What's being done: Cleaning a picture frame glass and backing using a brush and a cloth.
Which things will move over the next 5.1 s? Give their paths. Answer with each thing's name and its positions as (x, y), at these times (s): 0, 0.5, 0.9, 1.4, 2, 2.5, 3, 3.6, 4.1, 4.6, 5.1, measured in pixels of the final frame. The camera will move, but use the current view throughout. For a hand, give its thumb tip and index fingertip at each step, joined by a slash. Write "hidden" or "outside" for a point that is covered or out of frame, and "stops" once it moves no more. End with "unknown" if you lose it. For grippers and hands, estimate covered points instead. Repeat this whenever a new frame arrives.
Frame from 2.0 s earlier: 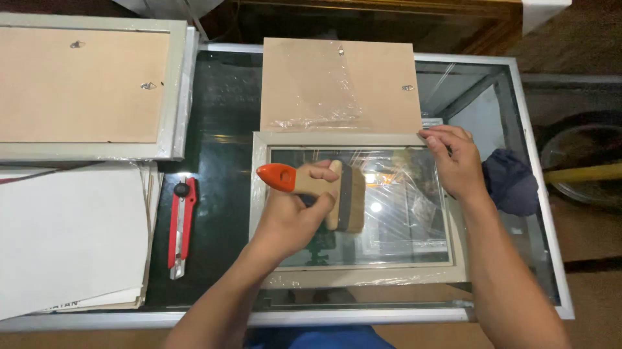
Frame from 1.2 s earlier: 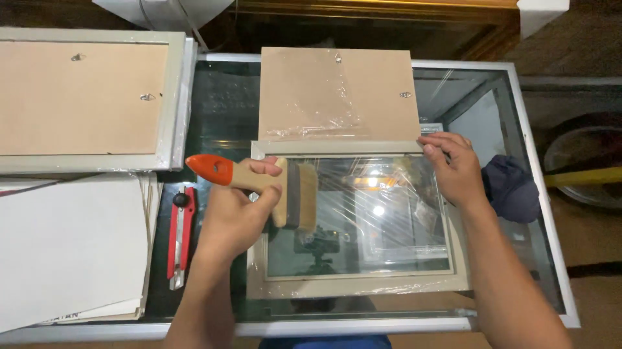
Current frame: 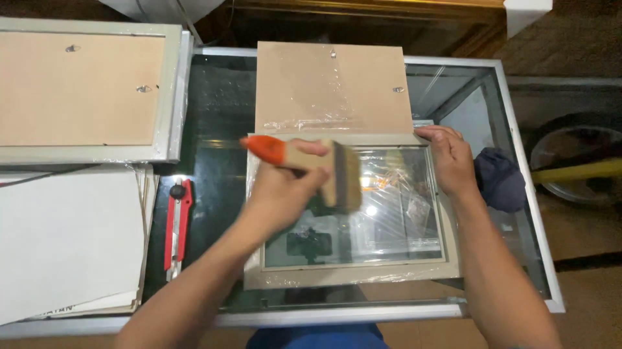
wide paintbrush with orange-tipped wooden handle: (313, 167) (401, 153) (280, 164) (373, 165) (219, 172) (400, 192) (225, 214) (327, 232) (289, 213) (349, 242) (394, 215)
left hand: (329, 169)/(326, 151) (417, 157)/(417, 140) (290, 175)/(287, 151) (383, 170)/(386, 150) (232, 180)/(234, 158) (412, 199)/(413, 179) (248, 223)/(248, 205) (328, 244)/(338, 223) (297, 223)/(297, 205) (355, 255)/(341, 240) (406, 229)/(391, 218)
right hand: (437, 131)/(416, 132) (441, 128)/(418, 128) (440, 129)/(417, 131) (437, 128)/(417, 132) (435, 128)/(415, 130) (435, 130)/(413, 133) (421, 142)/(414, 132) (419, 141)/(411, 132) (417, 141)/(411, 132) (418, 140)/(410, 130) (431, 128)/(414, 126)

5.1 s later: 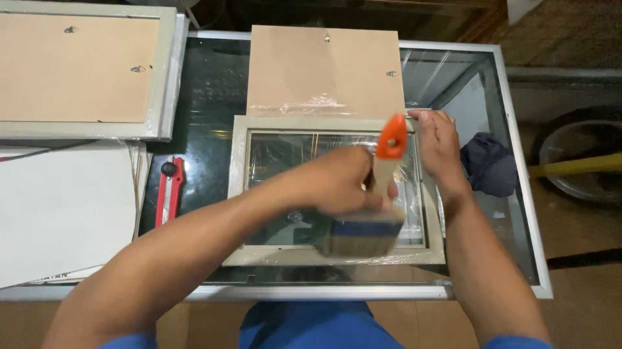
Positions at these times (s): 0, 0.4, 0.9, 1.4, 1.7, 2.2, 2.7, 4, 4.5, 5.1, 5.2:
wide paintbrush with orange-tipped wooden handle: (375, 197) (395, 122) (412, 126) (305, 113) (190, 106) (287, 128) (390, 125) (394, 189) (404, 204) (358, 191) (410, 198)
left hand: (386, 210)/(374, 201) (401, 132)/(390, 124) (422, 128)/(408, 121) (311, 107)/(307, 103) (201, 105)/(197, 94) (295, 125)/(291, 116) (402, 123)/(396, 112) (399, 193)/(392, 187) (406, 221)/(394, 209) (367, 199)/(353, 194) (422, 209)/(415, 197)
right hand: (423, 115)/(407, 113) (437, 112)/(412, 110) (470, 103)/(434, 98) (412, 125)/(408, 120) (421, 116)/(409, 118) (434, 111)/(409, 117) (444, 111)/(412, 116) (408, 144)/(407, 126) (411, 140)/(414, 126) stops

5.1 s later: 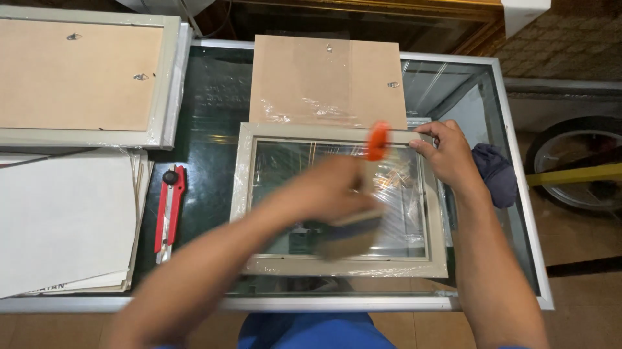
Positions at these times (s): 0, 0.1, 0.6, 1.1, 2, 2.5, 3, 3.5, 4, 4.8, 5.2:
wide paintbrush with orange-tipped wooden handle: (362, 199) (413, 205) (205, 196) (398, 203) (375, 174) (279, 166) (325, 150) (243, 191) (362, 177) (384, 189) (214, 181)
left hand: (371, 207)/(356, 202) (426, 217)/(418, 204) (203, 190)/(208, 182) (415, 200)/(410, 190) (380, 173)/(378, 161) (290, 172)/(288, 154) (335, 150)/(325, 137) (255, 189)/(246, 176) (367, 176)/(367, 163) (396, 190)/(391, 177) (230, 184)/(232, 170)
right hand: (412, 146)/(416, 132) (411, 149)/(416, 131) (414, 147)/(417, 135) (412, 147)/(415, 132) (435, 128)/(419, 130) (417, 141)/(415, 129) (414, 149)/(410, 130) (410, 154)/(406, 137) stops

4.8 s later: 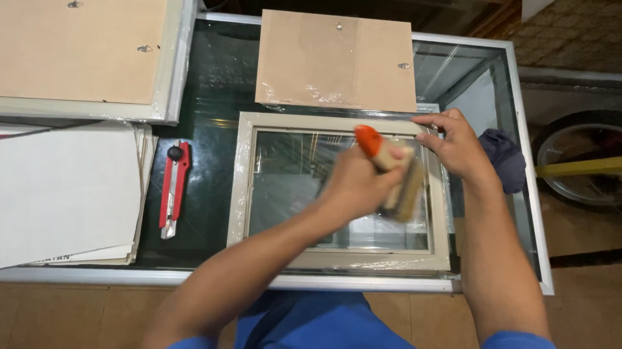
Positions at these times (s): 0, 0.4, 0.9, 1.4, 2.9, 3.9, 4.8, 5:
wide paintbrush with orange-tipped wooden handle: (392, 172) (222, 153) (354, 199) (252, 182) (337, 142) (361, 128) (384, 169) (385, 95)
left hand: (405, 174)/(399, 160) (238, 156)/(240, 143) (362, 203)/(363, 189) (258, 191)/(262, 182) (347, 147)/(342, 137) (369, 134)/(356, 126) (398, 183)/(390, 170) (395, 107)/(377, 104)

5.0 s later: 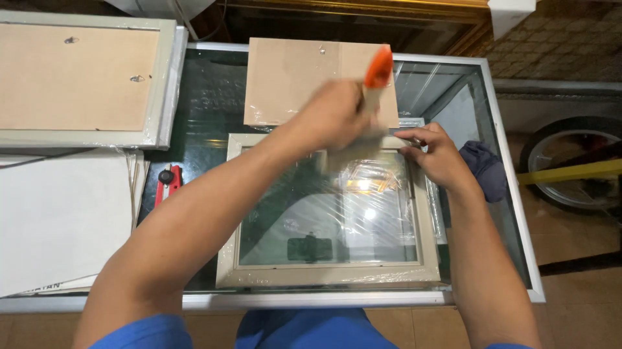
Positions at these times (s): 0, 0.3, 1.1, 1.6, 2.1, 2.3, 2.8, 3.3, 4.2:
wide paintbrush with orange-tipped wooden handle: (365, 114) (387, 182) (379, 158) (414, 200) (420, 194) (414, 169) (357, 143) (172, 133) (185, 189)
left hand: (376, 125)/(359, 124) (396, 197)/(382, 183) (382, 165)/(373, 152) (423, 212)/(406, 202) (431, 205)/(422, 191) (420, 176)/(419, 159) (366, 145)/(360, 133) (183, 137)/(181, 119) (199, 192)/(197, 181)
right hand: (402, 153)/(400, 136) (403, 154)/(401, 143) (403, 152)/(399, 137) (413, 127)/(408, 138) (423, 124)/(408, 146) (442, 119)/(415, 146) (414, 132)/(407, 134) (404, 147)/(405, 134) (408, 145)/(407, 138)

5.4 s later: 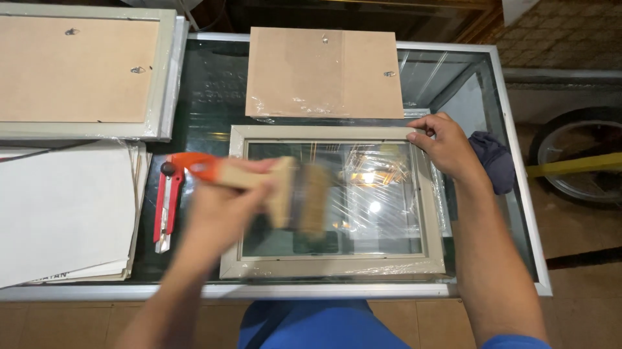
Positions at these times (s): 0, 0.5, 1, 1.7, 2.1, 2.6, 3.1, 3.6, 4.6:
wide paintbrush with orange-tipped wooden handle: (264, 187) (283, 160) (292, 169) (201, 175) (381, 138) (200, 145) (384, 137) (222, 130) (295, 179)
left hand: (273, 184)/(266, 170) (261, 135)/(258, 126) (307, 164)/(298, 151) (215, 173)/(209, 156) (391, 139)/(387, 124) (207, 146)/(209, 136) (390, 138)/(390, 124) (239, 141)/(239, 126) (292, 184)/(315, 181)

